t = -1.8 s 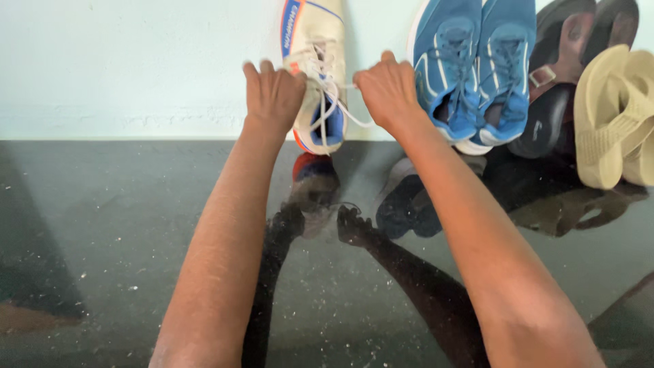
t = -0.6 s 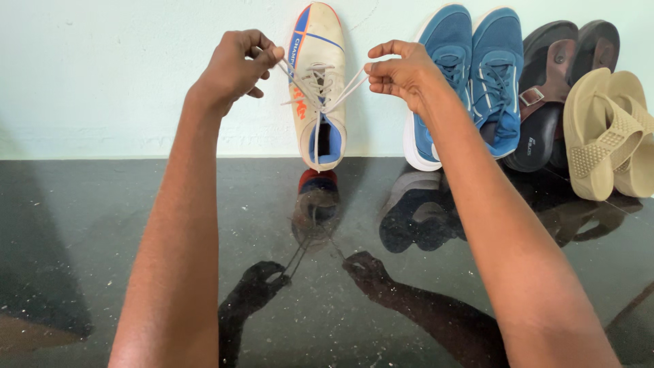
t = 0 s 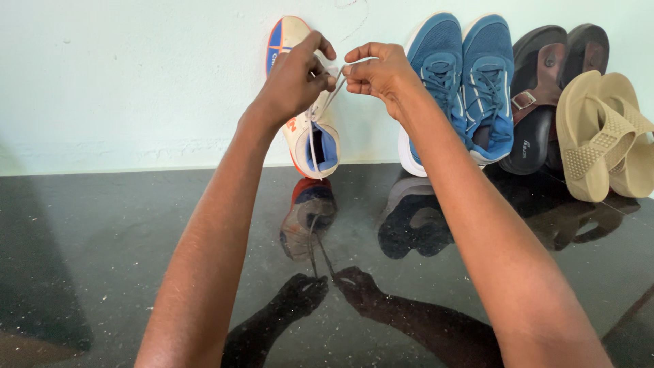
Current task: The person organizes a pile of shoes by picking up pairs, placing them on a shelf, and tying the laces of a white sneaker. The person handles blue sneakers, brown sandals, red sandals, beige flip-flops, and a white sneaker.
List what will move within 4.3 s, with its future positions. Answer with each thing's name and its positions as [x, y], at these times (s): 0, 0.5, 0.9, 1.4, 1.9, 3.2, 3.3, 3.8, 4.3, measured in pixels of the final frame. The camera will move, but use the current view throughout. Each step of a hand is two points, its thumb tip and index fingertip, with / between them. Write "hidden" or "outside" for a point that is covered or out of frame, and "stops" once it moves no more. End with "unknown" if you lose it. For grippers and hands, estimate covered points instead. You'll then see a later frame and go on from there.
white sneaker with orange sole: [304, 107] [258, 103] [259, 160] [271, 187] [268, 196] stops
left hand: [327, 79]/[328, 62] [315, 98]/[326, 89] [262, 120]/[264, 118] [269, 117]/[266, 119] [274, 112]/[270, 115] [264, 123]/[265, 110] [262, 122]/[259, 111] [266, 115]/[259, 114] [262, 105]/[262, 113]
right hand: [346, 72]/[348, 60] [328, 80]/[327, 70] [295, 158]/[285, 132] [285, 114]/[285, 110] [280, 113]/[273, 101] [277, 126]/[286, 105] [279, 122]/[285, 98] [270, 126]/[274, 111] [270, 111]/[275, 109]

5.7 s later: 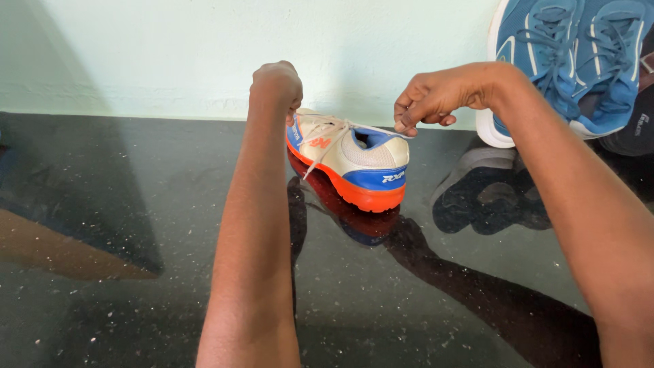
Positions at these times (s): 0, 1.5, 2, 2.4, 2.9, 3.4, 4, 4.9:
left hand: [285, 105]/[287, 106] [324, 71]/[325, 76] [321, 80]/[323, 90] [330, 97]/[326, 103] [328, 104]/[330, 106] [328, 91]/[327, 100] [320, 82]/[323, 90] [325, 114]/[325, 117]
right hand: [403, 129]/[411, 135] [334, 70]/[329, 63] [326, 80]/[319, 79] [328, 104]/[321, 104] [343, 114]/[340, 117] [350, 115]/[342, 110] [343, 101]/[353, 99] [385, 94]/[393, 100]

